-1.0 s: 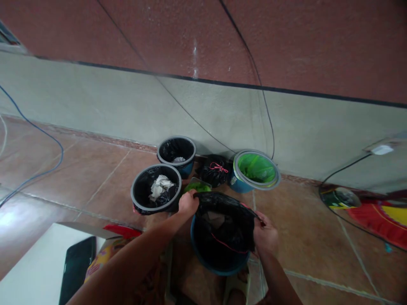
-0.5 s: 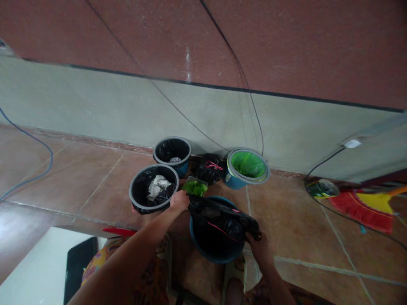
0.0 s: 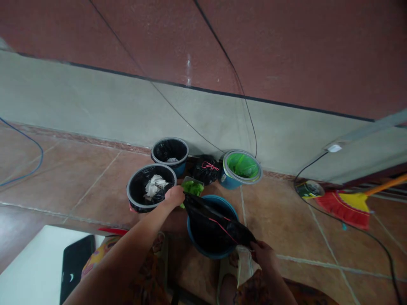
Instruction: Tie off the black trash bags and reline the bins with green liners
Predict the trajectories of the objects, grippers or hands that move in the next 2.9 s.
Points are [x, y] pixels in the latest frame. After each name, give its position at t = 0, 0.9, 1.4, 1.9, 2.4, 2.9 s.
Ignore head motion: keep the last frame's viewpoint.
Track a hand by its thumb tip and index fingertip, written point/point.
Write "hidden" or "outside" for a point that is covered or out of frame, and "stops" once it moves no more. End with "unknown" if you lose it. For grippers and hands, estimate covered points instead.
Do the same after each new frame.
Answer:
left hand: [182, 194]/[183, 195] [206, 222]/[209, 220] [198, 233]/[200, 232] [195, 234]/[197, 236] [223, 227]/[223, 231] [223, 217]/[225, 223]

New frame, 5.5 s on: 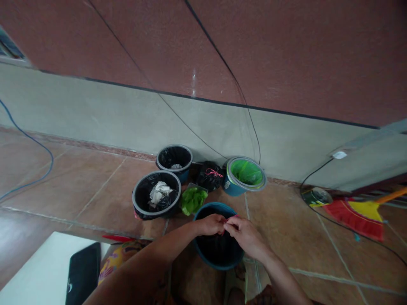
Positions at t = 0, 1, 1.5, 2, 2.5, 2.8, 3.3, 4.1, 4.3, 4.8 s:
right hand: [226, 225]/[227, 234] [231, 238]/[229, 248] [233, 228]/[228, 223] unknown

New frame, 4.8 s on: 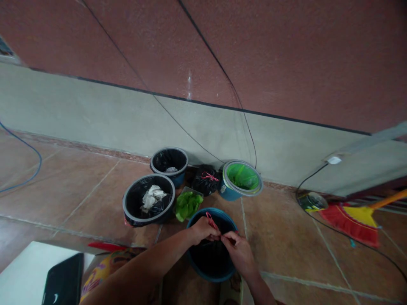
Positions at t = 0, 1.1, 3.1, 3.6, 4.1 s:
black trash bag with red drawstring: [214, 249] [213, 252] [215, 246] [208, 201] [203, 175]
right hand: [222, 237]/[220, 242] [217, 231]/[214, 232] [228, 231]/[222, 227] unknown

